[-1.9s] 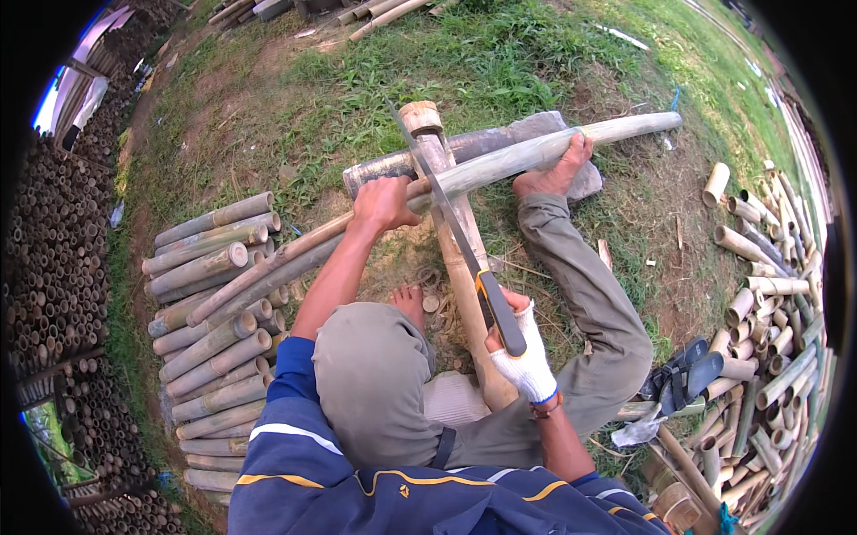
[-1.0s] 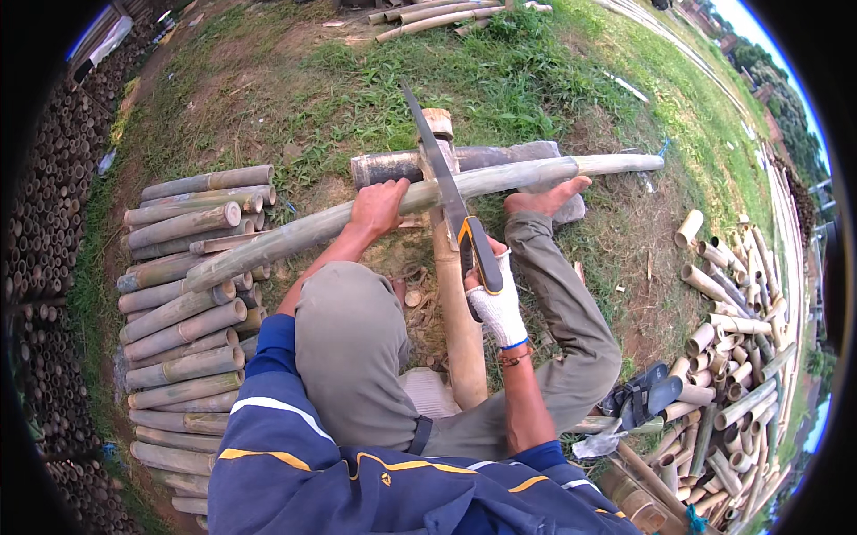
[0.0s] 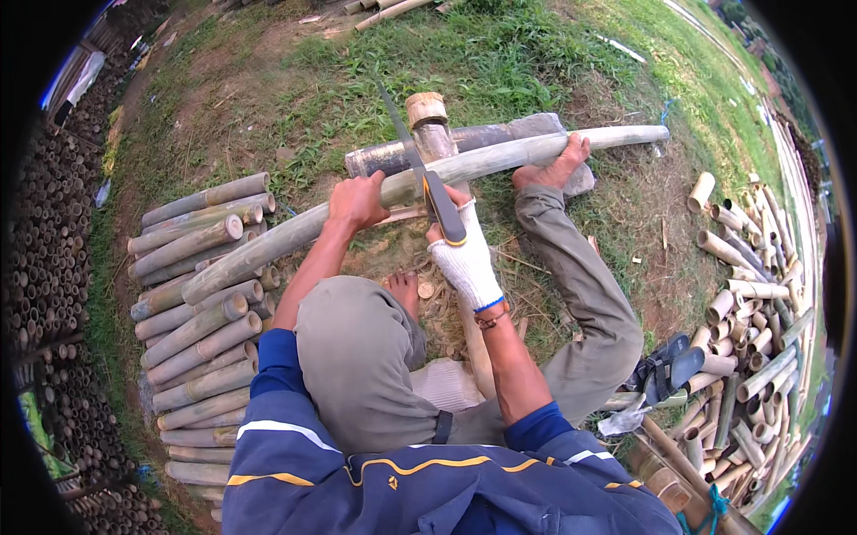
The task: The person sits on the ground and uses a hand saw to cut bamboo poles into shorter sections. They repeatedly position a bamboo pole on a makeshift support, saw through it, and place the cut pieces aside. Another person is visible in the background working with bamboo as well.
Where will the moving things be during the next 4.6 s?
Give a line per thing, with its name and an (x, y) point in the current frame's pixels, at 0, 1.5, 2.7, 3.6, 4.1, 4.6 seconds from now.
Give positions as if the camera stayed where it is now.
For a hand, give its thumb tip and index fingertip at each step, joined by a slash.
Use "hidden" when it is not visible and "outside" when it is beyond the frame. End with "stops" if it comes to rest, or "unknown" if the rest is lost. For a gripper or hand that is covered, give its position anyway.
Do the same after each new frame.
hand saw with black and orange handle: (420, 174) (452, 285) (438, 249) (432, 240) (461, 298) (446, 271)
right hand: (435, 244)/(440, 199) (476, 367)/(486, 326) (455, 331)/(464, 286) (459, 315)/(467, 274) (483, 389)/(494, 347) (472, 354)/(479, 311)

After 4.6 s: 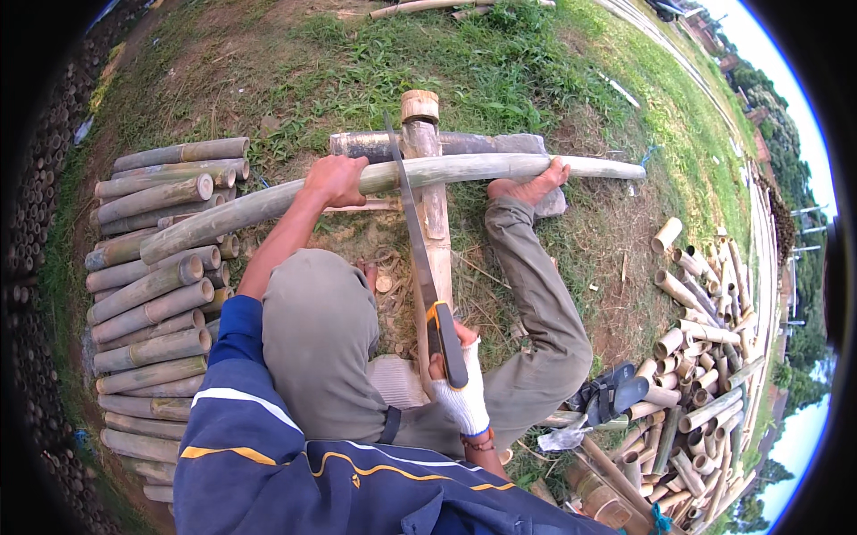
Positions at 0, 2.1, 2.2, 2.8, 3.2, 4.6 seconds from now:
hand saw with black and orange handle: (423, 267) (410, 216) (412, 185) (414, 180) (429, 294) (406, 241)
right hand: (433, 354)/(448, 313) (415, 319)/(434, 284) (407, 290)/(427, 261) (416, 258)/(429, 223) (437, 381)/(452, 343) (410, 314)/(423, 278)

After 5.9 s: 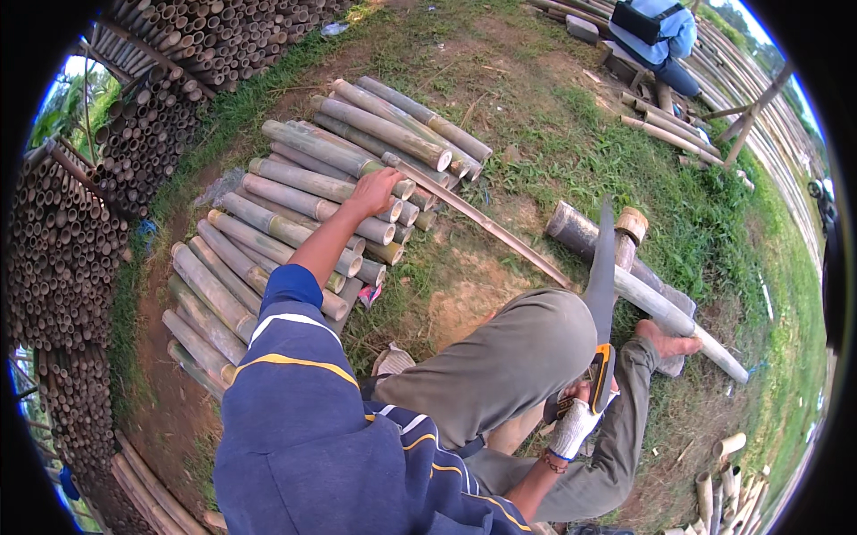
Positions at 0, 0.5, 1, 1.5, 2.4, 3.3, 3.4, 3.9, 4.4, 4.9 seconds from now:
hand saw with black and orange handle: (600, 301) (701, 447) (656, 468) stops
long pale green bamboo pole: (669, 318) (669, 318) (669, 318) (669, 318) (656, 314) (638, 302) (643, 304) (641, 300) (631, 291) (636, 292)
split bamboo measuring stick: (479, 219) (479, 219) (482, 228) (545, 225) (711, 380) (685, 337) (687, 341) (685, 334) (683, 326) (688, 327)
short greenish bamboo section: (332, 154) (343, 153) (369, 165) stops
left hand: (389, 199)/(402, 178) (405, 187)/(417, 169) (463, 221)/(483, 215) (535, 194)/(553, 198) (545, 267)/(568, 242) (531, 265)/(552, 237) (534, 266)/(557, 239) (528, 248)/(555, 228) stops
right hand: (580, 382)/(597, 373) (661, 489)/(659, 489) (630, 458)/(643, 458) (608, 365)/(652, 350) (701, 373)/(697, 369) (659, 316)/(655, 325) (656, 309)/(650, 312) (651, 295)/(642, 296) (651, 297)/(644, 295) (647, 400)/(653, 402)

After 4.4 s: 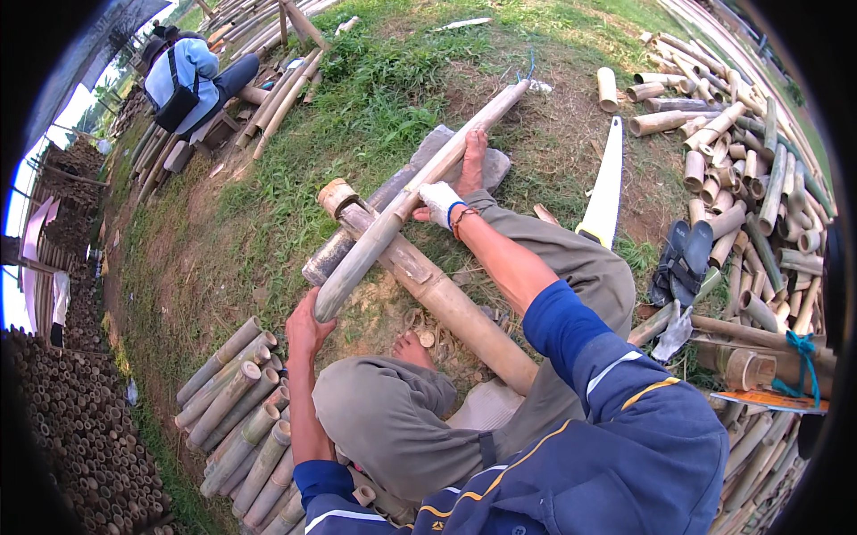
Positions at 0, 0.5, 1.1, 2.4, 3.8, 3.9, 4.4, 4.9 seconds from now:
hand saw with black and orange handle: (603, 194) (603, 194) (601, 196) (433, 231) (443, 216) (455, 226) (407, 285) (389, 275)
long pale green bamboo pole: (402, 211) (405, 204) (405, 204) (403, 210) (412, 204) (409, 207) (386, 238) (386, 233)
split bamboo measuring stick: (455, 147) (454, 145) (454, 145) (444, 150) (490, 131) stops
left hand: (334, 325)/(318, 291) (341, 323)/(318, 293) (343, 322)/(317, 294) (395, 236)/(384, 211) (384, 277)/(361, 260) (374, 280)/(358, 262) (341, 317)/(332, 289) (341, 308)/(324, 287)
right hand: (414, 186)/(413, 191) (528, 200)/(534, 190) (593, 268)/(598, 266) (492, 293)/(491, 267) (486, 261)/(494, 239) (502, 279)/(512, 263) (466, 337)/(466, 307) (448, 320)/(439, 287)

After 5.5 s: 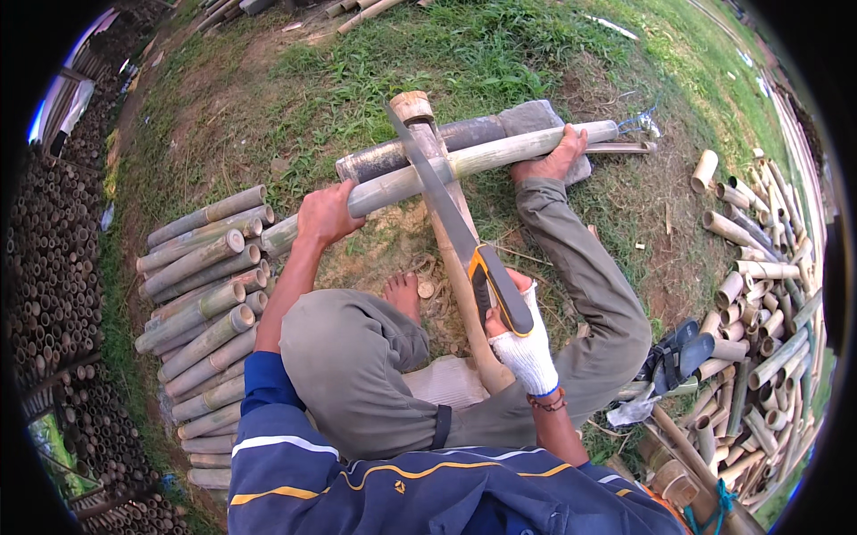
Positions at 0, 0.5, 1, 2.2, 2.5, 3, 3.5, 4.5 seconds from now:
hand saw with black and orange handle: (458, 234) (468, 275) (443, 231) (452, 235) (440, 195) (468, 264) (484, 289) (437, 167)
long pale green bamboo pole: (442, 169) (451, 168) (438, 165) (451, 163) (453, 164) (444, 168) (443, 171) (463, 163)
left hand: (361, 220)/(353, 189) (366, 218)/(359, 185) (351, 221)/(343, 188) (358, 214)/(355, 180) (364, 215)/(357, 181) (364, 218)/(356, 186) (368, 218)/(360, 187) (372, 211)/(366, 178)
right hand: (490, 314)/(496, 269) (491, 377)/(503, 333) (469, 328)/(480, 281) (474, 325)/(482, 286) (459, 273)/(471, 234) (497, 358)/(505, 319) (506, 386)/(511, 353) (457, 226)/(465, 207)

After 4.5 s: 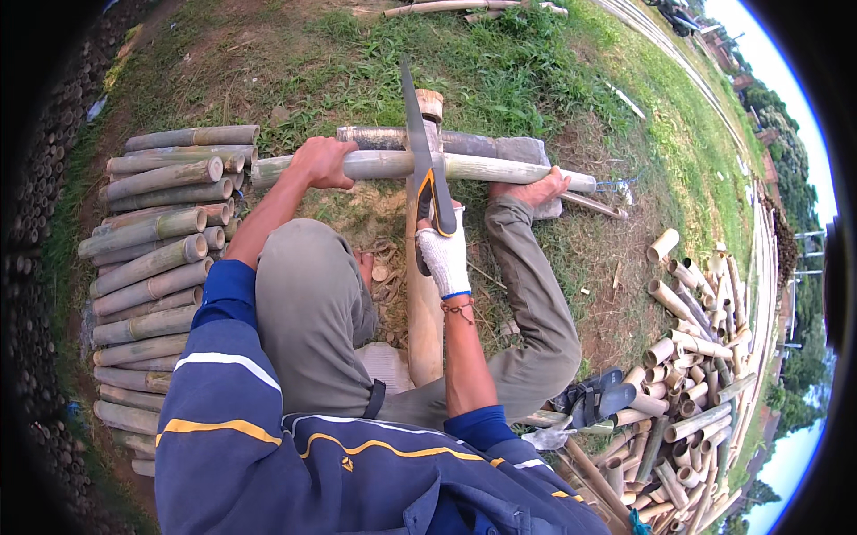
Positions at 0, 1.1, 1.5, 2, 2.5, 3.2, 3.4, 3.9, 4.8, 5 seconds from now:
hand saw with black and orange handle: (422, 160) (414, 190) (424, 263) (414, 196) (425, 160) (408, 172) (432, 266) (412, 171) (432, 279) (419, 164)
long pale green bamboo pole: (442, 166) (434, 164) (435, 161) (427, 159) (438, 170) (421, 166) (438, 176) (429, 165) stops
left hand: (346, 185)/(350, 154) (333, 187)/(334, 154) (332, 185)/(331, 151) (333, 183)/(333, 153) (346, 187)/(347, 151) (339, 188)/(336, 159) (338, 189)/(334, 161) (346, 185)/(347, 154) (353, 189)/(352, 159) (347, 187)/(346, 156)
right hand: (423, 218)/(435, 203) (399, 248)/(414, 222) (410, 357)/(431, 322) (404, 271)/(421, 243) (408, 217)/(425, 200) (407, 238)/(424, 211) (423, 337)/(439, 304) (411, 236)/(430, 210) (437, 360)/(451, 330) (415, 228)/(428, 204)

